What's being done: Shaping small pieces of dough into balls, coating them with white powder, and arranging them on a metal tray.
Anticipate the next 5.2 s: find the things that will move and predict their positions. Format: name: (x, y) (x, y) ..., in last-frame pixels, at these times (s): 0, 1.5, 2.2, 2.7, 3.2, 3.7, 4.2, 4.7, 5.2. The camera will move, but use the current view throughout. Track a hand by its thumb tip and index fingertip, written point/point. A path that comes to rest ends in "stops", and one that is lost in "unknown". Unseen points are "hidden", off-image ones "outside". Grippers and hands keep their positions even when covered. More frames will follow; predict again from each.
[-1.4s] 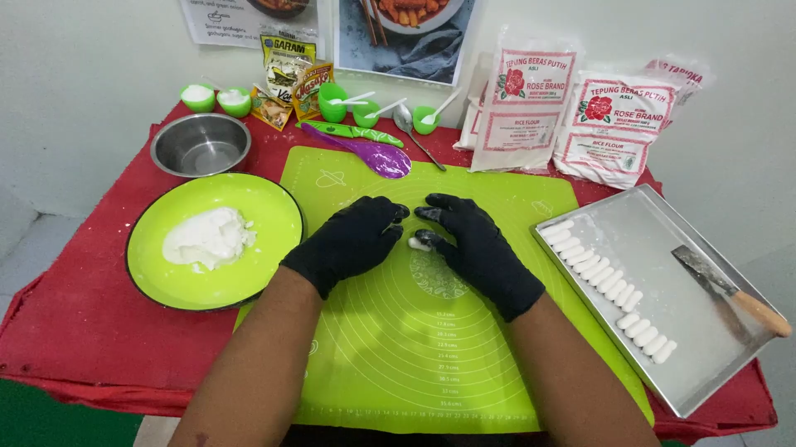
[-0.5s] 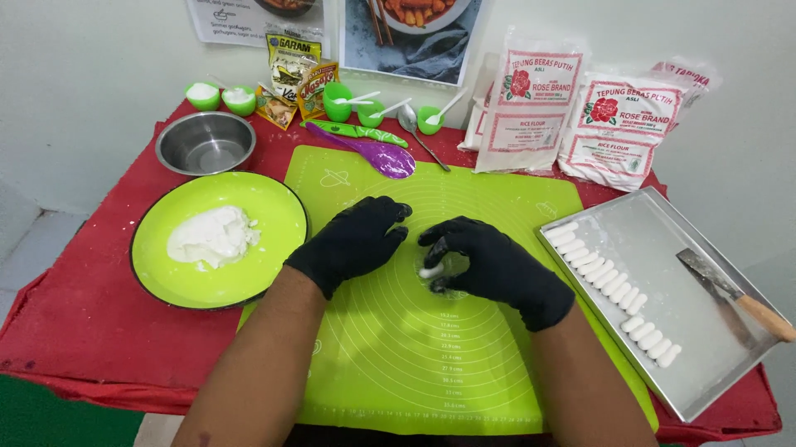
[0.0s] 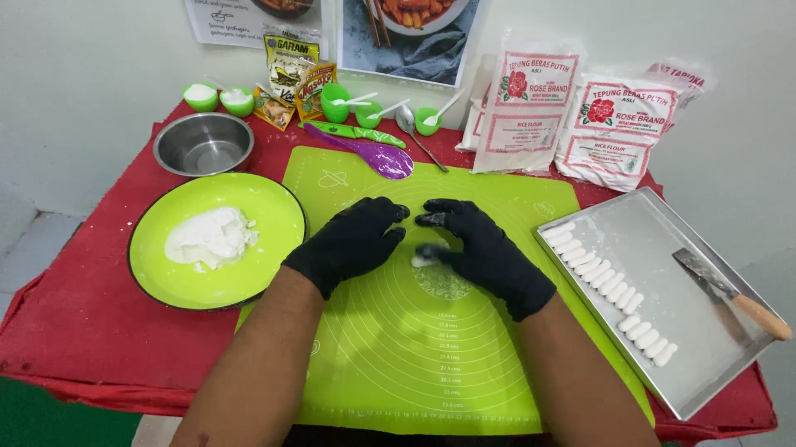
small white dough stick: (423, 261) (426, 268) (422, 251) (420, 240) (425, 259) (436, 268) (432, 272) (449, 300) (450, 294)
left hand: (403, 229)/(406, 214) (405, 230)/(403, 209) (404, 230)/(403, 212) (404, 230)/(403, 215) (406, 230)/(405, 211) (406, 229)/(404, 209) (405, 231)/(403, 208) (402, 231)/(405, 212) (408, 229)/(402, 187)
right hand: (426, 250)/(419, 224) (429, 266)/(425, 228) (424, 241)/(422, 212) (431, 248)/(413, 234) (460, 264)/(436, 260) (456, 241)/(437, 231) (430, 304)/(419, 252) (451, 369)/(444, 294) (406, 256)/(395, 204)

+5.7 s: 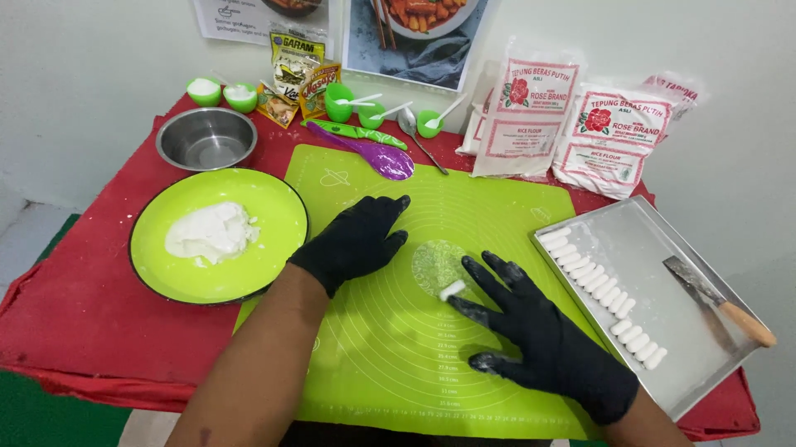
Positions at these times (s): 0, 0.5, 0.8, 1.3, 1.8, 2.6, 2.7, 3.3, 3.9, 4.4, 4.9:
small white dough stick: (451, 289) (428, 266) (426, 264) (455, 300) (431, 266) (453, 292) (457, 295) (452, 296) (425, 258) (439, 274) (456, 292)
right hand: (467, 361)/(447, 305) (414, 299)/(410, 237) (412, 290)/(402, 230) (477, 368)/(465, 293) (420, 281)/(414, 228) (475, 351)/(461, 292) (488, 350)/(475, 287) (452, 369)/(446, 298) (406, 273)/(400, 221) (438, 338)/(430, 266) (463, 370)/(454, 294)

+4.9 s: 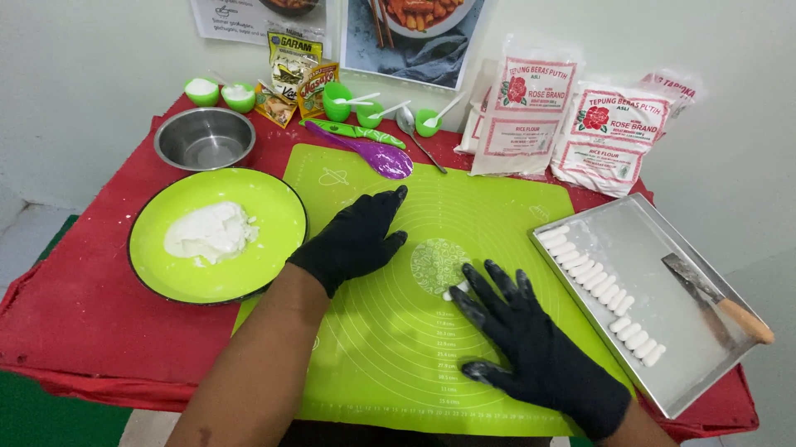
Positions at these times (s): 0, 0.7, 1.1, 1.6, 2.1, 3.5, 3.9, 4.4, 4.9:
small white dough stick: (455, 291) (427, 256) (454, 292) (455, 292) (439, 266) (463, 289) (502, 281) (552, 270) (695, 355)
right hand: (462, 368)/(454, 292) (415, 274)/(408, 224) (466, 365)/(457, 292) (463, 346)/(460, 279) (432, 283)/(427, 232) (491, 315)/(481, 287) (450, 296)/(443, 289) (571, 269)/(562, 241) (721, 367)/(716, 338)

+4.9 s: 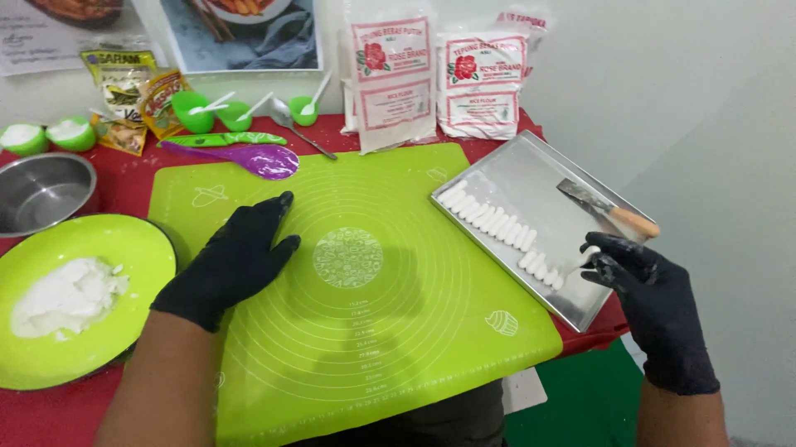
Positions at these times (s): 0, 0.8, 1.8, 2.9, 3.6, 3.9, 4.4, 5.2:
small white dough stick: (580, 261) (586, 280) (583, 282) (579, 280) stops
right hand: (600, 265)/(593, 240) (597, 285)/(588, 266) (602, 288)/(588, 269) (597, 285)/(585, 260) (601, 283)/(583, 257) (586, 277)/(580, 258) (587, 277)/(581, 254) (592, 292)/(577, 257)

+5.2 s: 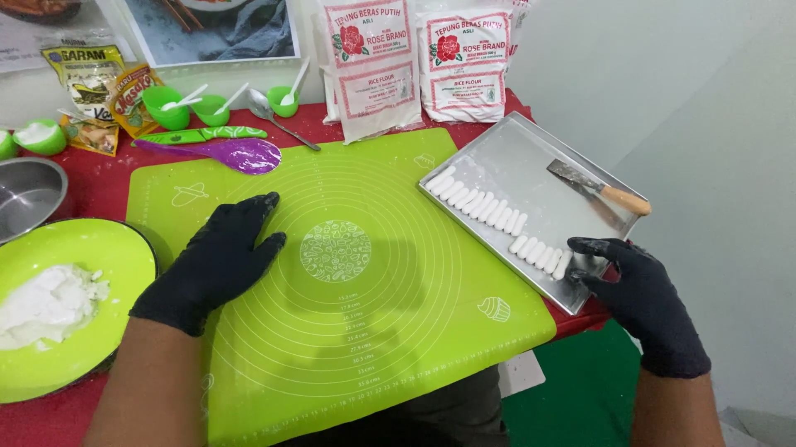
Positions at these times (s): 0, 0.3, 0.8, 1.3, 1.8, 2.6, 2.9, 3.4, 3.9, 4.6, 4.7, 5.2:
small white dough stick: (562, 264) (562, 263) (563, 264) (562, 263) (548, 252) stops
green plate with dough lump: (55, 309) (55, 309) (55, 309) (55, 309) (55, 309) (55, 309) (55, 309) outside (245, 153) (250, 233) (260, 233) (264, 234)
left hand: (280, 239)/(274, 198) (280, 239)/(274, 198) (281, 237)/(275, 198) (279, 237)/(274, 198) (280, 238)/(274, 198) (327, 231)/(318, 195) (332, 233)/(320, 190) (342, 238)/(327, 187) (257, 181)/(244, 153) (227, 183)/(234, 189) (225, 181)/(233, 186) (225, 183)/(236, 195)
right hand: (587, 276)/(571, 242) (583, 273)/(572, 240) (579, 272)/(574, 240) (579, 273)/(576, 244) (590, 256)/(586, 233) (253, 239)/(241, 211) (203, 211)/(221, 191) (156, 187)/(181, 168) (343, 142)/(346, 145) (309, 190)/(301, 166) (273, 237)/(265, 202) (286, 258)/(284, 226)

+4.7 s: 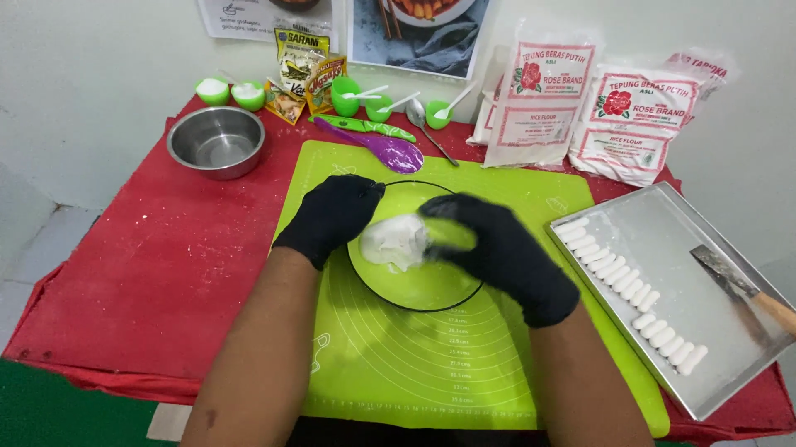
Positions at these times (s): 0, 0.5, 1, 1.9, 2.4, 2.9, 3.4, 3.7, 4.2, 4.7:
small white dough piece: hidden hidden hidden (428, 258) (437, 240) (440, 213) (432, 217) (436, 214) (436, 214) (417, 200)
left hand: (381, 184)/(378, 188) (379, 185)/(378, 196) (380, 183)/(378, 194) (381, 184)/(380, 186) (381, 185)/(379, 190) (387, 182)/(383, 167) (426, 199)/(426, 195) (437, 221)/(434, 203) (428, 211)/(424, 210) (428, 209)/(429, 190)
right hand: (421, 251)/(422, 217) (407, 268)/(414, 238) (411, 262)/(415, 256) (432, 270)/(432, 246) (425, 245)/(428, 230) (429, 229)/(429, 199) (425, 224)/(423, 208) (428, 217)/(426, 200) (437, 217)/(435, 199) (433, 214)/(435, 194)

